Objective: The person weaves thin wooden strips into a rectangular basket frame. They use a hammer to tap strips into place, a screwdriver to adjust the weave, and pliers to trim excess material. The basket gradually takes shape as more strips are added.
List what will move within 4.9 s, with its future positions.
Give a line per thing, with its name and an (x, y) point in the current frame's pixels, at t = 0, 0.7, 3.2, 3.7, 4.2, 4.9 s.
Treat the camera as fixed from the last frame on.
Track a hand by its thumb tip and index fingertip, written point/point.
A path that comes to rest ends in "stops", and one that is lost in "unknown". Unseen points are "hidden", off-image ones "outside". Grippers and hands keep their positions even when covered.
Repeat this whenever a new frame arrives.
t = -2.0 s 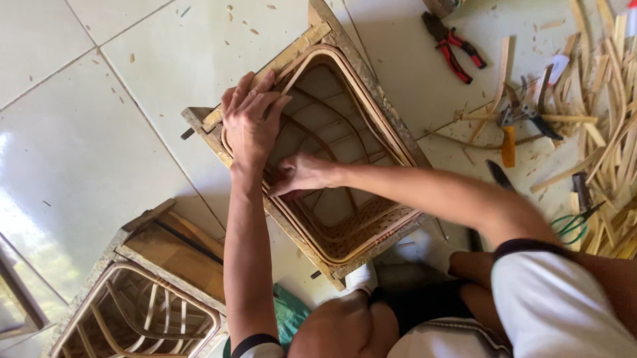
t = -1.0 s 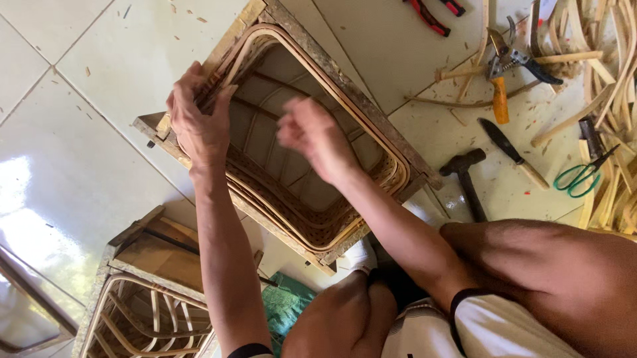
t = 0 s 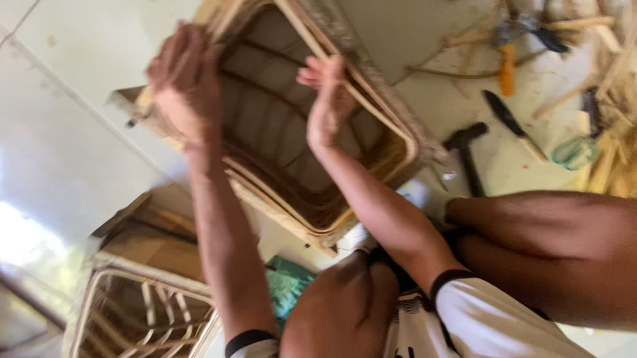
woven basket in wooden mold frame: (287, 109) (269, 120) (284, 126) (284, 115) (250, 95) (285, 130)
dark hammer: (467, 157) (467, 157) (467, 157) (467, 157) (467, 157) (544, 121)
pale wooden strip: (530, 30) (545, 37) (348, 119) (266, 86) stops
left hand: (204, 44)/(202, 35) (184, 79)/(172, 53) (202, 53)/(205, 54) (201, 55)/(154, 28) (174, 116)/(151, 119) (225, 191)/(204, 204)
right hand: (339, 68)/(312, 65) (513, 48)/(519, 37) (243, 66)/(252, 54) (424, 156)/(428, 126) (444, 45)/(455, 31) (531, 120)/(529, 110)

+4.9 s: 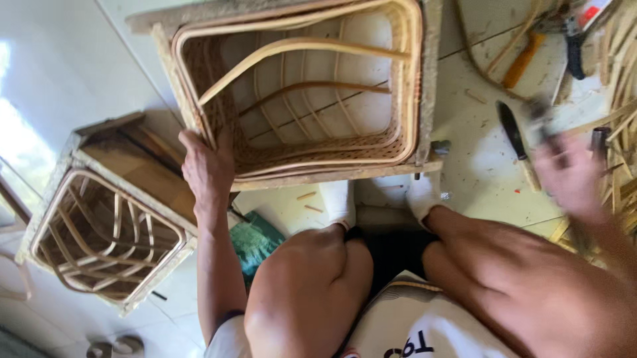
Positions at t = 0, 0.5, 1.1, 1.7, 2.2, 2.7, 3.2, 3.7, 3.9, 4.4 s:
woven basket in wooden mold frame: (299, 89) (308, 84) (311, 85) (313, 74) (307, 69) (310, 73) (308, 82) (324, 78) (325, 81) (302, 85)
dark hammer: (552, 149) (293, 176) (271, 178) (216, 136) (183, 113) (162, 60) (171, 15) (245, 179) (233, 184) (353, 156)
left hand: (224, 132)/(200, 139) (224, 135)/(199, 134) (224, 130)/(203, 134) (227, 112)/(161, 108) (220, 111)/(161, 105) (216, 91)/(199, 101) (218, 96)/(199, 106) (233, 104)/(203, 101) (226, 108)/(207, 107) (216, 126)/(202, 127)
right hand: (539, 147)/(541, 137) (285, 125)/(264, 149) (255, 124)/(241, 149) (226, 145)/(227, 131) (202, 119)/(214, 108) (185, 63)/(204, 63) (193, 29)/(215, 33) (255, 188)/(261, 174) (245, 198)/(251, 184) (368, 173)/(380, 162)

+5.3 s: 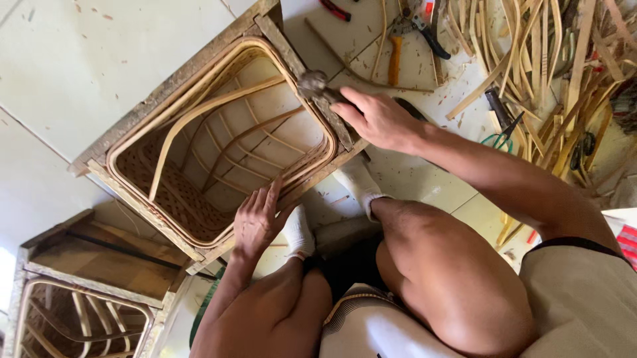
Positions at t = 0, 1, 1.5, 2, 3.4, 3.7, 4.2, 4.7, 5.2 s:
woven basket in wooden mold frame: (221, 141) (224, 143) (224, 143) (231, 140) (218, 140) (212, 144) (221, 133) (224, 129) (229, 125)
dark hammer: (336, 97) (415, 167) (403, 161) stops
red-handled pliers: (336, 9) (336, 9) (336, 9) (366, 26) (280, 90) (276, 97) (232, 204) (222, 218) (223, 221)
left hand: (296, 206)/(279, 174) (238, 122)/(184, 86) (239, 80)/(196, 38) (264, 54)/(223, 50) (267, 47)/(229, 34) (246, 56)/(205, 19) (236, 246)/(240, 256) (228, 227)/(233, 236) (232, 227)/(238, 240)
right hand: (341, 105)/(343, 110) (405, 146)/(415, 149) (318, 8)/outside (360, 25)/(362, 32) (285, 114)/(278, 109) (286, 135)/(274, 124) (270, 202)/(255, 193) (257, 214)/(252, 202) (256, 219)/(251, 205)

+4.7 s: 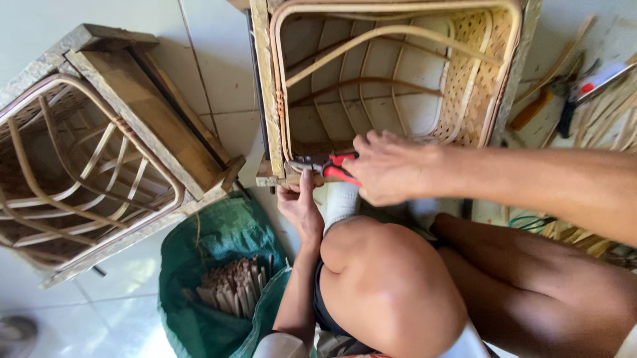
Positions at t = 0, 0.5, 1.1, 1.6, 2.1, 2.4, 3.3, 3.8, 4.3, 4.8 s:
woven basket in wooden mold frame: (388, 85) (393, 83) (388, 86) (389, 84) (384, 83) (376, 85) (379, 94) (381, 98) (367, 99) (359, 93)
red-handled pliers: (330, 167) (336, 170) (349, 136) (328, 104) (331, 109) (480, 139) (565, 209) (515, 218) outside (471, 204)
left hand: (306, 172)/(302, 183) (308, 174)/(304, 189) (305, 175)/(288, 175) (294, 114)/(261, 95) (286, 111)/(268, 100) (281, 103)/(257, 95) (480, 126)/(469, 122) (455, 171)/(453, 162) (476, 141)/(461, 134) (480, 143)/(464, 137)
right hand: (371, 186)/(363, 169) (373, 191)/(365, 172) (384, 169)/(370, 152) (363, 131)/(366, 123) (370, 142)/(369, 133) (479, 180)/(472, 160) (529, 232)/(522, 225) (489, 240)/(490, 231) (632, 288)/(598, 257) (440, 218)/(425, 191)

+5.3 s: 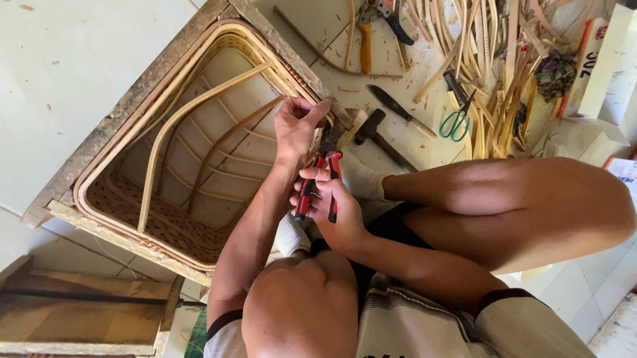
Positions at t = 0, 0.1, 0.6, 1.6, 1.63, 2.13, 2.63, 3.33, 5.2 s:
woven basket in wooden mold frame: (197, 147) (197, 148) (203, 149) (209, 145) (209, 145) (209, 137) (210, 131) (205, 142) (200, 155)
red-handled pliers: (323, 169) (324, 167) (432, 100) (363, 78) (361, 79) (339, 79) stops
curved thin wooden strip: (328, 62) (328, 62) (328, 62) (328, 62) (328, 62) (301, 27) (234, 11) (118, 151) (194, 116)
left hand: (325, 103)/(312, 109) (325, 101)/(312, 107) (313, 181)/(297, 146) (305, 196)/(287, 154) (301, 198)/(284, 156) (301, 193)/(267, 161) (170, 226)/(156, 234) (170, 227)/(148, 235) (175, 228)/(140, 233)
right hand: (323, 184)/(306, 174) (324, 185)/(305, 174) (440, 138)/(463, 121) (360, 112)/(362, 94) (357, 112)/(358, 92) (288, 37)/(289, 23) outside (118, 197)/(89, 206) outside

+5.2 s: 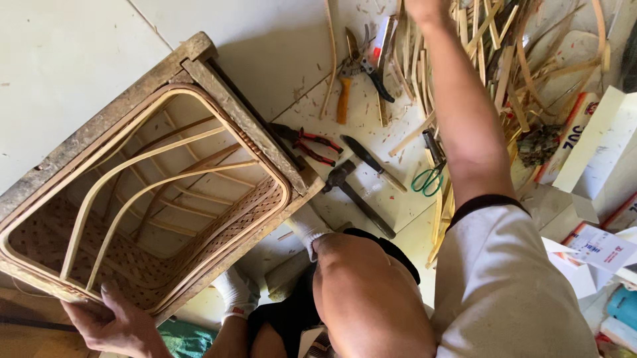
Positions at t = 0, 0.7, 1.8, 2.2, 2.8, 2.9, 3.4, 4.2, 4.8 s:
woven basket in wooden mold frame: (149, 199) (152, 191) (163, 169) (171, 177) (170, 167) (168, 166) (165, 169) (146, 202) (154, 204)
pale wooden strip: hidden (410, 25) (47, 223) (130, 215) (153, 211) (154, 208) (163, 196) (174, 208) (174, 208)
left hand: (103, 284)/(65, 285) (115, 284)/(96, 291) (121, 269)/(80, 282) (123, 279)/(81, 291) (108, 278)/(63, 285) (105, 279)/(71, 275) (105, 279)/(79, 272) (141, 130)/(42, 85) (141, 128)/(88, 125)
right hand: outside (411, 21)/(407, 6) (40, 285)/outside (91, 262)/(52, 269) (110, 257)/(92, 261) (110, 260)/(95, 262) (128, 253)/(109, 248) (287, 130)/(282, 111) (287, 154)/(283, 142)

